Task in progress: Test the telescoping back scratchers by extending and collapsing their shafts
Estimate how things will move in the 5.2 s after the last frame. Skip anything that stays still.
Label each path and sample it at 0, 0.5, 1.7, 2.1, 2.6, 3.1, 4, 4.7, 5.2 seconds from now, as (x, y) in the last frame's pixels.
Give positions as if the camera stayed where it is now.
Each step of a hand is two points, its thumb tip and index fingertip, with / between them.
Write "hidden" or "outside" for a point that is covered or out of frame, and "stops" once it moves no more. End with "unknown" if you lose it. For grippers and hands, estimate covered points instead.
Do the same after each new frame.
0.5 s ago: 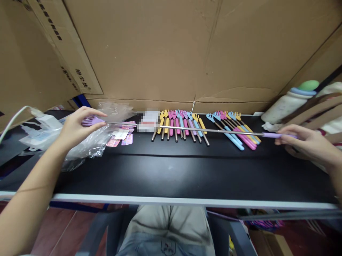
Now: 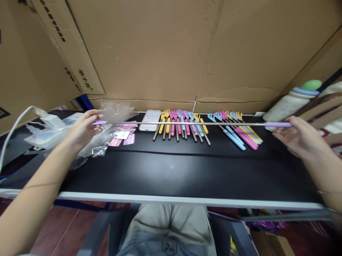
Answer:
purple telescoping back scratcher: (188, 124) (187, 124) (182, 130) (186, 137) (187, 140) (185, 140) (189, 136) (187, 119) (193, 122)
left hand: (101, 115)/(97, 114) (102, 118)/(98, 115) (150, 130)/(148, 126) (160, 137)/(160, 135) (164, 142)/(163, 136) (168, 139)/(166, 135) (177, 137)/(175, 136) (129, 117)/(130, 117) (118, 119)/(119, 117)
right hand: (283, 119)/(289, 122) (278, 116)/(276, 121) (219, 129)/(224, 132) (210, 136)/(213, 140) (204, 140)/(203, 140) (199, 143)/(196, 142) (189, 139)/(190, 139) (243, 127)/(243, 125) (269, 127)/(265, 125)

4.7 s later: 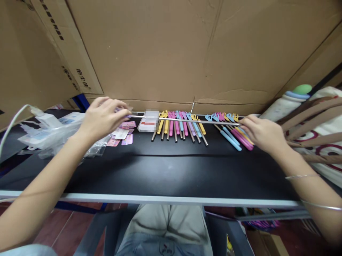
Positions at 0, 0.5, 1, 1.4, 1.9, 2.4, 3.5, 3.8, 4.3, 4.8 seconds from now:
purple telescoping back scratcher: (185, 120) (191, 123) (189, 127) (190, 125) (187, 128) (185, 140) (181, 137) (179, 129) (187, 125) (188, 123)
left hand: (128, 117)/(129, 117) (117, 119)/(118, 117) (119, 125)/(120, 122) (126, 123)/(128, 122) (164, 127)/(163, 127) (175, 138)/(173, 137) (169, 136)/(163, 135) (146, 128)/(143, 128) (127, 125)/(124, 125) (122, 123)/(119, 126)
right hand: (239, 128)/(239, 126) (263, 129)/(259, 127) (257, 134)/(254, 131) (253, 129)/(249, 128) (210, 131)/(207, 131) (186, 140)/(187, 142) (187, 140)/(191, 139) (210, 132)/(215, 134) (244, 129)/(243, 129) (256, 127)/(256, 127)

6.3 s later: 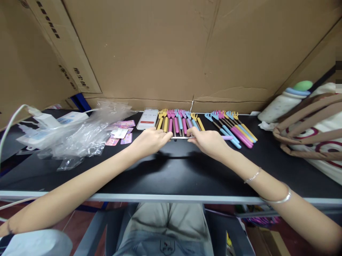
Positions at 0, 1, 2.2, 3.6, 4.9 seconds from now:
purple telescoping back scratcher: (187, 138) (184, 135) (186, 137) (217, 119) (216, 129)
left hand: (165, 136)/(164, 140) (167, 136)/(165, 133) (166, 137)/(166, 130) (168, 145)/(171, 144) (165, 145)/(171, 143)
right hand: (187, 139)/(189, 135) (192, 138)/(193, 135) (191, 141)/(189, 136) (215, 121)/(215, 116) (231, 122)/(233, 120)

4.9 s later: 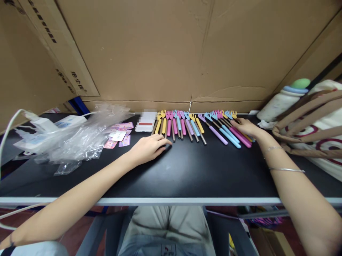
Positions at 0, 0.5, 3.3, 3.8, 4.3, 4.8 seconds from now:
left hand: (164, 147)/(170, 144) (165, 148)/(170, 144) (157, 146)/(170, 149) (158, 146)/(170, 148) (163, 149)/(170, 148) (164, 149)/(170, 148)
right hand: (230, 121)/(232, 120) (213, 124)/(214, 117) (235, 141)/(228, 127) (222, 142)/(214, 128) unknown

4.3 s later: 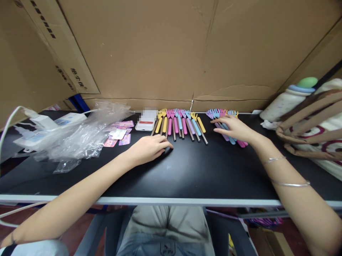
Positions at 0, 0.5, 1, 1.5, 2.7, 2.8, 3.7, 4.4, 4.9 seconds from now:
yellow telescoping back scratcher: (200, 128) (201, 129) (203, 129) (204, 125) (176, 143) (176, 144) (170, 133) (173, 133) (174, 132)
yellow handle grip: (201, 124) (202, 123) (207, 129) (208, 126) (181, 136) (187, 138) (206, 130) (204, 132) (202, 133)
left hand: (163, 148)/(170, 148) (164, 148)/(171, 147) (164, 148)/(170, 147) (165, 148)/(170, 148) (169, 144)/(172, 143) (169, 143)/(172, 143) (158, 134)/(161, 132) stops

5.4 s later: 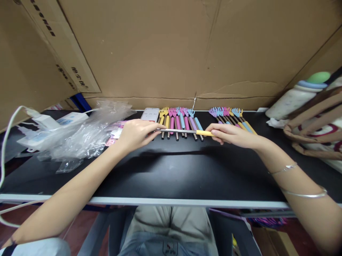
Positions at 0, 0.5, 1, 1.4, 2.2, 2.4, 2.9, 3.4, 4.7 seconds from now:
left hand: (159, 131)/(163, 129) (158, 131)/(159, 130) (158, 134)/(157, 133) (158, 133)/(157, 133) (158, 135)/(156, 134) (159, 134)/(157, 134) (157, 136)/(159, 133) (160, 135)/(163, 131) (156, 133)/(156, 131)
right hand: (210, 133)/(210, 139) (207, 135)/(206, 143) (205, 138)/(204, 137) (205, 136)/(208, 143) (209, 133)/(210, 136) (209, 135)/(213, 141) (211, 138)/(210, 142) (217, 137)/(215, 147) (215, 129)/(218, 133)

